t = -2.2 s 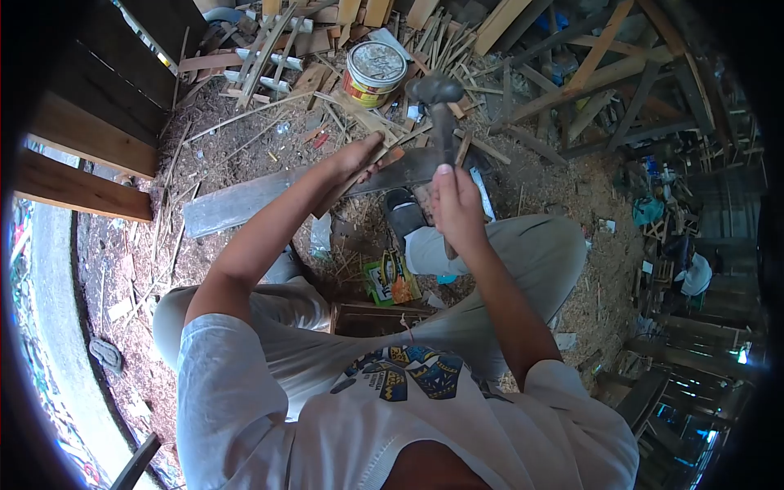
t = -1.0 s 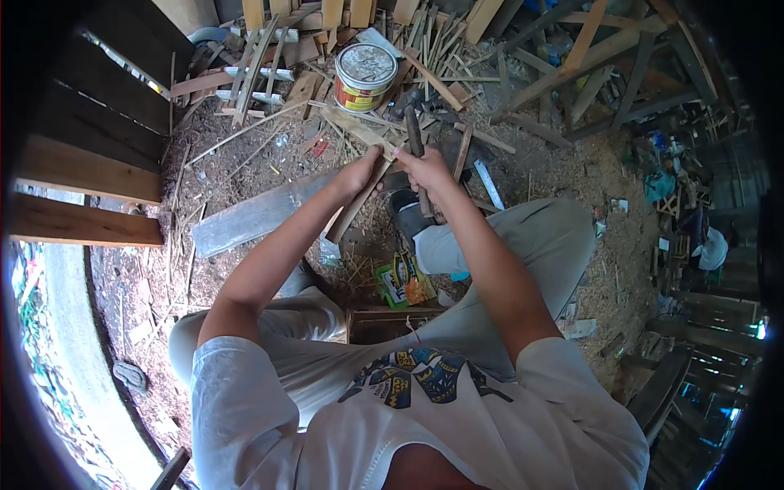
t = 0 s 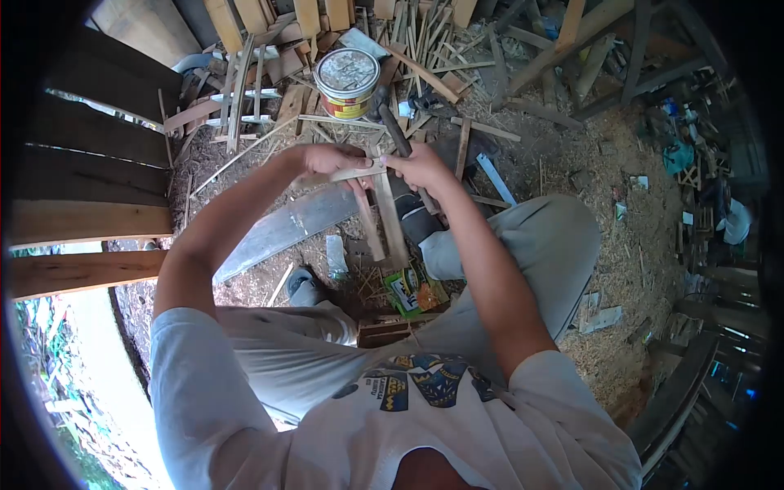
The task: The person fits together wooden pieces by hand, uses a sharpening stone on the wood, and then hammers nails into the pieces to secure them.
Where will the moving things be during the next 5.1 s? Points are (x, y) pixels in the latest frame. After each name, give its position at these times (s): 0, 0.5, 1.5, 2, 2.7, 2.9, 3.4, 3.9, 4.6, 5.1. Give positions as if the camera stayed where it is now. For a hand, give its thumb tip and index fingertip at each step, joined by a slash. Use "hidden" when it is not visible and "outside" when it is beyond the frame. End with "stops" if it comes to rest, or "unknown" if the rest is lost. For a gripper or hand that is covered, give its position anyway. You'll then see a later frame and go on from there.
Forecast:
hammer: (399, 141) (404, 184) (393, 196) (399, 200) (417, 178) (427, 187) (434, 198) (433, 216) (423, 218) (513, 219)
single pale wooden slat: (343, 174) (332, 205) (330, 209) (334, 200) (349, 204) (356, 201) (356, 198) (350, 199) stops
joined wooden frame piece: (387, 216) (391, 216) (384, 233) (384, 231) (391, 224) stops
left hand: (376, 166)/(376, 175) (356, 173)/(360, 185) (354, 186)/(357, 197) (358, 180)/(360, 198) (371, 183)/(372, 194) (375, 184)/(370, 197) (374, 181)/(374, 181) (367, 179)/(374, 158) (357, 178)/(371, 168) (367, 175)/(381, 163)
right hand: (380, 156)/(395, 162) (382, 192)/(405, 205) (368, 200)/(385, 220) (371, 202)/(388, 221) (397, 184)/(408, 197) (410, 199)/(416, 210) (418, 215)/(424, 217) (419, 228)/(417, 232) (404, 228)/(405, 228) (496, 224)/(479, 210)

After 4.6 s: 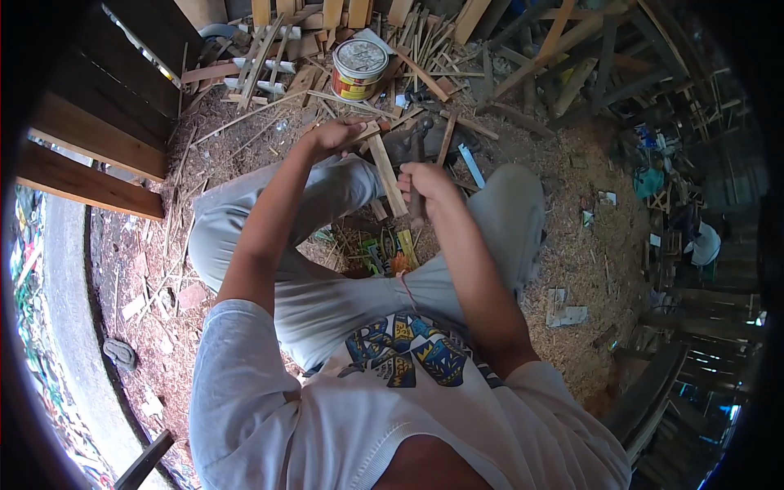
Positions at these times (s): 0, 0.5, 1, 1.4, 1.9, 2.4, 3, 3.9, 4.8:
hammer: (415, 159) (491, 127) (496, 146) (494, 147) (458, 143) (451, 134) (440, 146) (418, 124) (415, 125)
single pale wooden slat: (347, 142) (351, 142) (348, 138) (347, 138) (343, 132) (332, 122) (342, 133) stops
left hand: (365, 123)/(376, 120) (373, 121)/(384, 118) (364, 118)/(373, 121) (364, 116)/(371, 122) (366, 112)/(359, 128) (345, 102)/(346, 118) (364, 117)/(353, 130) (357, 114)/(345, 128) (357, 113)/(341, 128)
right hand: (399, 163)/(398, 168) (480, 127)/(466, 125) (490, 154)/(478, 154) (488, 157)/(476, 156) (456, 162)/(446, 167) (446, 152)/(439, 158) (436, 164)/(431, 171) (414, 139)/(416, 153) (412, 140)/(415, 153)

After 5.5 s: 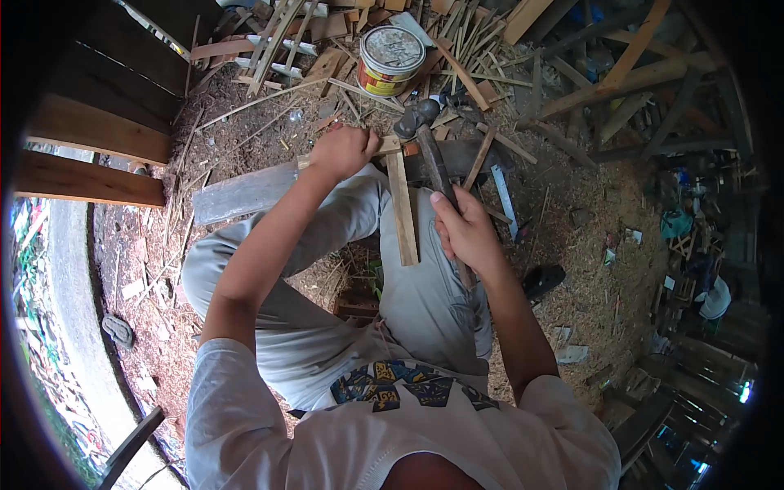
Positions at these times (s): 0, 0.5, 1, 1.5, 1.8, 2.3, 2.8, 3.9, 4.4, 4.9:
hammer: (437, 174) (445, 173) (450, 184) (491, 221) (511, 238) (441, 165) (436, 196) stops
single pale wooden slat: (349, 153) (344, 149) (351, 150) (335, 142) (323, 134) (306, 138) (308, 163) (379, 164) (382, 155) (369, 117)
joined wooden frame piece: (401, 203) (401, 203) (401, 203) (401, 203) (401, 203) (401, 203) (401, 203) (489, 246) (486, 168) (496, 132)
left hand: (375, 128)/(360, 145) (367, 124)/(354, 136) (375, 127)/(361, 142) (348, 129)/(338, 130) (326, 135)/(323, 118) (304, 150)/(303, 141) (314, 143)/(311, 143) (415, 180)/(411, 139) (403, 162)/(396, 143) (383, 133)/(367, 130)
right hand: (435, 192)/(432, 203) (440, 189)/(440, 205) (441, 198)/(443, 210) (483, 231)/(483, 251) (497, 241)/(497, 261) (433, 176)/(442, 185) (428, 159)/(425, 168) (491, 196)/(460, 194) (469, 170)/(494, 155) (496, 140)/(509, 117)

